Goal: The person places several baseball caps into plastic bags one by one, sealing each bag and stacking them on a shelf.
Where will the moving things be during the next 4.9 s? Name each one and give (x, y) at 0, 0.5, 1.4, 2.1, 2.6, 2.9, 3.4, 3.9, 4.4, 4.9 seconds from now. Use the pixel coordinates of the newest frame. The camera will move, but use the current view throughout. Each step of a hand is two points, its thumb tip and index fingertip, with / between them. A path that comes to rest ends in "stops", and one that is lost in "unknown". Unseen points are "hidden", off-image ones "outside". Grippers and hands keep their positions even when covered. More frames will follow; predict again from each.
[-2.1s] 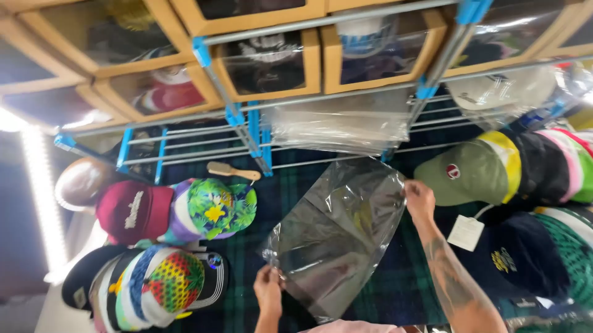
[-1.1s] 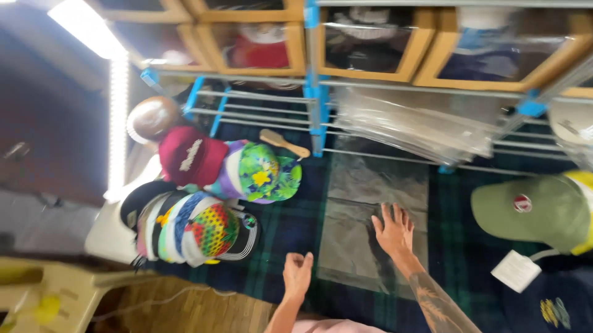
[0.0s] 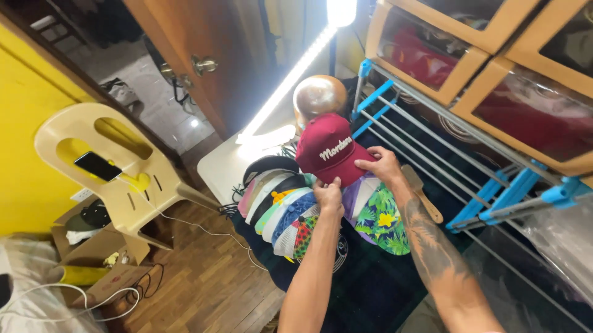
clear plastic bag: (496, 301) (496, 301) (496, 301) (496, 301) (496, 301) (496, 301) outside outside outside outside
maroon Montana cap: (334, 150) (480, 285) outside outside outside outside outside outside outside outside
left hand: (342, 173)/(325, 172) (411, 257)/(413, 255) outside outside outside outside outside outside outside outside
right hand: (353, 162)/(365, 150) (512, 281)/(506, 273) outside outside outside outside outside outside outside outside

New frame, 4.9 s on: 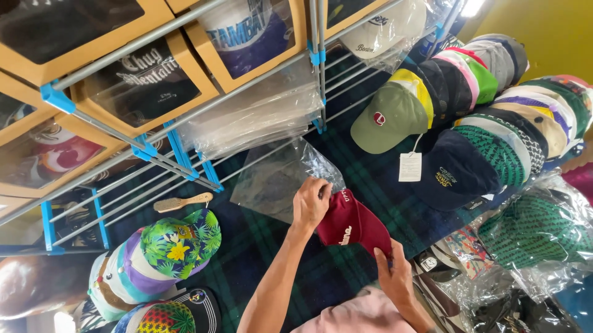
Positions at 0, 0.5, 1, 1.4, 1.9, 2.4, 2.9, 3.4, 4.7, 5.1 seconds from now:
clear plastic bag: (285, 178) (313, 177) (301, 191) (306, 225) (313, 232) (313, 229) (300, 235) (301, 243) (301, 227) (301, 225)
maroon Montana cap: (352, 223) (346, 199) (318, 208) (293, 209) (284, 206) (283, 204) (282, 208) (288, 216) (303, 228) (304, 227)
left hand: (330, 188)/(327, 189) (365, 203)/(359, 205) (338, 249)/(336, 230) (350, 285)/(367, 280) (331, 289)/(331, 272) (280, 246)/(281, 245) (258, 252)/(264, 252) (268, 249)/(245, 229) (299, 232)/(272, 223) (301, 233)/(272, 223)
right hand: (378, 252)/(383, 240) (368, 227)/(372, 222) (348, 238)/(349, 230) (326, 220)/(327, 217) (320, 230)/(323, 227) (430, 238)/(431, 243) (331, 208)/(331, 211) (332, 201)/(323, 181) (307, 226)/(317, 197) (310, 228)/(318, 198)

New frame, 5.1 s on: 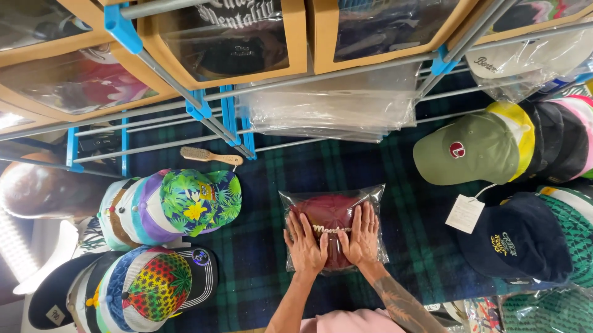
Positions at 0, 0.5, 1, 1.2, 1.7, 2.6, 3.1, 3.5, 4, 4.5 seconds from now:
clear plastic bag: (333, 228) (333, 229) (333, 227) (333, 228) (383, 223) outside outside (590, 311) stops
maroon Montana cap: (332, 228) (332, 229) (333, 227) (334, 227) (385, 222) outside outside outside stops
left hand: (326, 232)/(302, 212) (325, 233)/(302, 214) (306, 241)/(279, 232) (305, 246)/(290, 239) (346, 235)/(350, 228) outside outside outside (342, 264)/(343, 256) (299, 239)/(299, 228)
right hand: (337, 231)/(358, 205) (339, 230)/(357, 206) (372, 236)/(392, 225) (369, 250)/(376, 249) (425, 265)/(431, 257) outside outside outside (408, 274)/(401, 269) (357, 198)/(353, 193)

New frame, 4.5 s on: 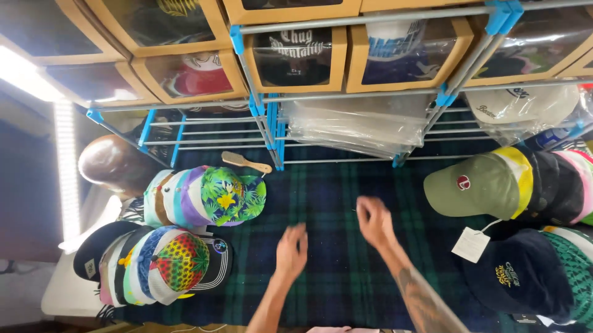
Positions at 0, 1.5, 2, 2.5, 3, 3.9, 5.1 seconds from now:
clear plastic bag: hidden (341, 235) (342, 226) (344, 256) (350, 243) (345, 218) (337, 236)
left hand: (305, 235)/(306, 227) (303, 229)/(288, 218) (297, 211)/(299, 210) (294, 247)/(294, 251) (300, 217)/(302, 218) (268, 208)/(269, 224) (316, 299)/(310, 301)
right hand: (361, 207)/(357, 202) (377, 236)/(384, 224) (391, 218)/(392, 216) (403, 250)/(401, 246) (398, 215)/(396, 212) (401, 232)/(400, 231) (402, 179)/(398, 178)

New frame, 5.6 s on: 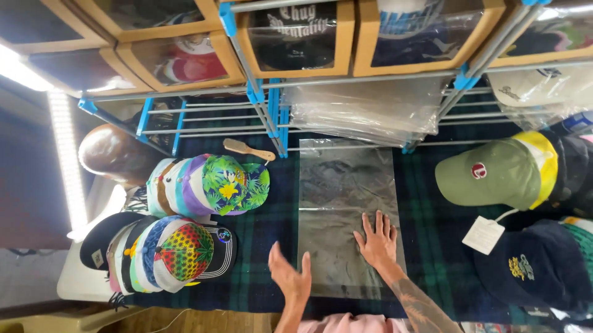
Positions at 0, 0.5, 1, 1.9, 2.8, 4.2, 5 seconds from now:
green floral cap: (235, 185) (235, 185) (235, 185) (285, 200) (355, 264) (323, 222) (375, 204)
left hand: (310, 258)/(283, 247) (325, 258)/(316, 237) (257, 206)/(253, 212) (268, 234)/(269, 232) (335, 235)/(326, 226) (311, 225)/(313, 226) (360, 271)/(357, 264)
right hand: (354, 234)/(364, 213) (354, 232)/(364, 215) (279, 190)/(276, 176) (334, 206)/(318, 200) (327, 210)/(320, 205) (339, 252)/(336, 241) (373, 234)/(364, 233)

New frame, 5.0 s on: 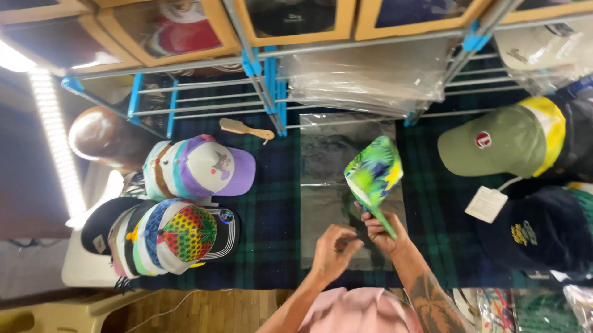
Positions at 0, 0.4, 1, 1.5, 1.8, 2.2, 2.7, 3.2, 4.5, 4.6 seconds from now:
clear plastic bag: (341, 191) (341, 191) (341, 191) (355, 192) (359, 189) (358, 189) (359, 184) (349, 181) (342, 185) (341, 187)
green floral cap: (373, 179) (426, 223) (421, 296) (416, 308) (394, 313) (376, 301) (382, 272) (396, 296) (395, 262) (395, 264)
left hand: (360, 244)/(357, 238) (350, 270)/(352, 249) (344, 254)/(343, 253) (351, 256)/(349, 253) (356, 254)/(350, 253) (358, 241)/(354, 242) (361, 237)/(358, 234) (344, 243)/(344, 241) (355, 226)/(362, 206) (358, 222)/(361, 207)
right hand: (372, 208)/(363, 208) (393, 230)/(379, 228) (454, 300)/(445, 300) (449, 312)/(439, 313) (429, 305)/(423, 304) (404, 283)/(402, 282) (418, 282)/(415, 286) (429, 303)/(424, 301) (435, 265)/(436, 261) (434, 260)/(435, 256)

